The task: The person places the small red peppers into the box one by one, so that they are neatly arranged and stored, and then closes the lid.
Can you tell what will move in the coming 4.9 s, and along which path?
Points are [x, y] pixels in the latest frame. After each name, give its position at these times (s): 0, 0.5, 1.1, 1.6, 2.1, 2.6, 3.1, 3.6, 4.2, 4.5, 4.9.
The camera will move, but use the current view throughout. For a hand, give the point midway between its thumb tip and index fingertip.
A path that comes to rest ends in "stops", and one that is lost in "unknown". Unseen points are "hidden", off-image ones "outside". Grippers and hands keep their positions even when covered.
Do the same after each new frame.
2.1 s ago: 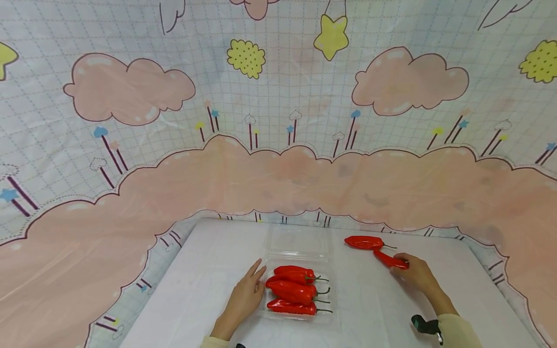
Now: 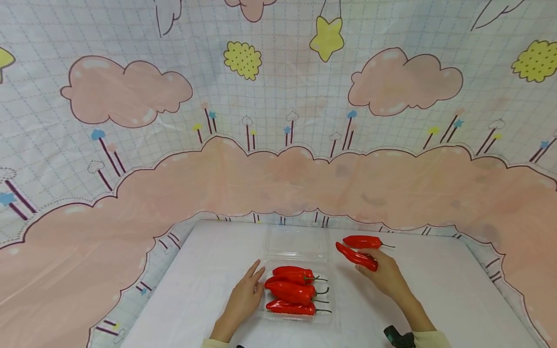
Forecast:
slender curved red pepper: [357, 257] [342, 260] [328, 260] [317, 259] [306, 260] [297, 262] stops
right hand: [352, 260] [338, 262] [324, 262] [313, 263] [304, 263] [297, 265] [296, 265] [299, 262] [310, 253] [319, 251] [329, 250]

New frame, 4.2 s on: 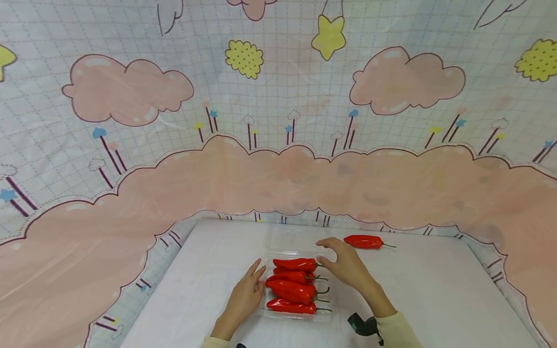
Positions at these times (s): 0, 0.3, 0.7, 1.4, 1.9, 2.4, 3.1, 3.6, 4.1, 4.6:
right hand: [310, 252] [320, 250] [330, 250] [348, 243] [355, 237] [358, 237] [361, 237] [361, 242] stops

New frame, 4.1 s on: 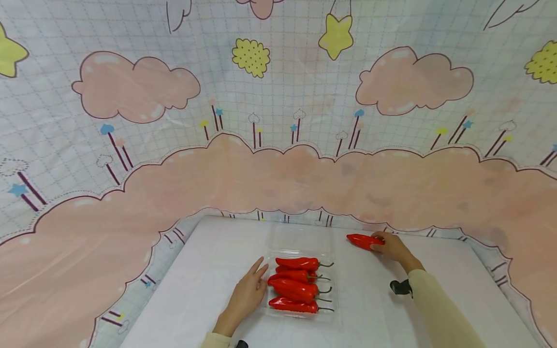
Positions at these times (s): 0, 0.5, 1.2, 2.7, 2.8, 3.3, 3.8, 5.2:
plump red pepper: [366, 242] [367, 244] [368, 247] [365, 256] [364, 256] [359, 261] [351, 267] [323, 273]
right hand: [365, 243] [366, 244] [367, 248] [366, 257] [365, 257] [359, 262] [351, 267] [322, 273]

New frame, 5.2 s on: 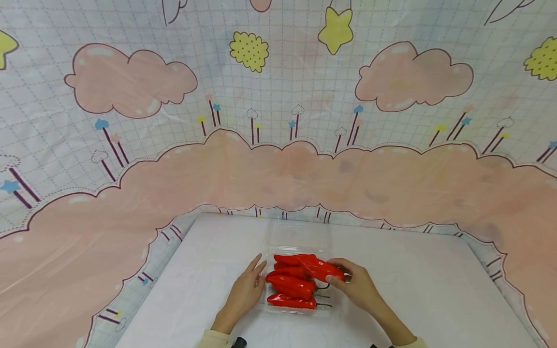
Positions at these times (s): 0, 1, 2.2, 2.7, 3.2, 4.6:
plump red pepper: [321, 270] [303, 286] [297, 296] stops
right hand: [320, 270] [305, 283] [297, 296] [299, 297] [315, 284] [334, 253]

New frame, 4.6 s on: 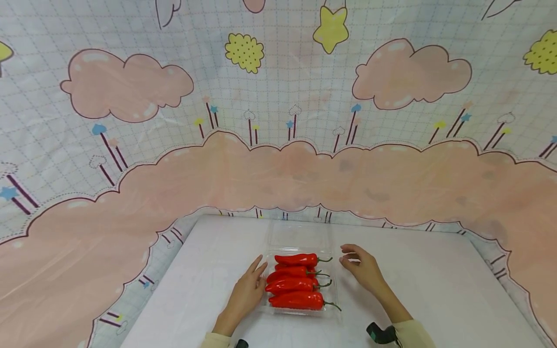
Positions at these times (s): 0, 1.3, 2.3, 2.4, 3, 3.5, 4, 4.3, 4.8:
clear plastic box lid: [299, 235] [299, 235] [299, 228] [299, 227] [300, 224] stops
left hand: [261, 270] [261, 270] [261, 271] [261, 271] [261, 271] [262, 267] [253, 237] [250, 220] [248, 200]
right hand: [335, 253] [327, 241] stops

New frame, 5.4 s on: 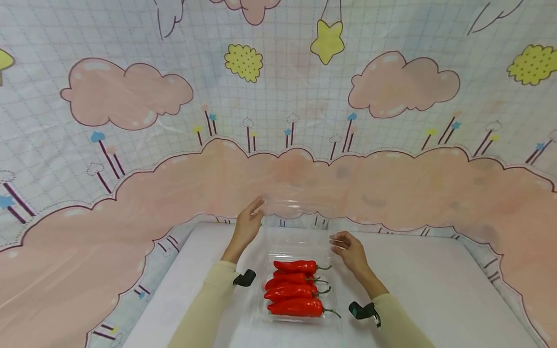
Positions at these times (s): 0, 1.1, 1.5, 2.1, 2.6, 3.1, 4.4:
clear plastic box lid: [298, 228] [298, 228] [298, 229] [297, 232] [298, 236] [299, 238] [300, 255]
left hand: [257, 203] [256, 204] [254, 208] [254, 215] [254, 222] [254, 229] [256, 248]
right hand: [326, 244] [332, 218] [333, 215] [332, 219] [333, 225] [332, 233] [335, 254]

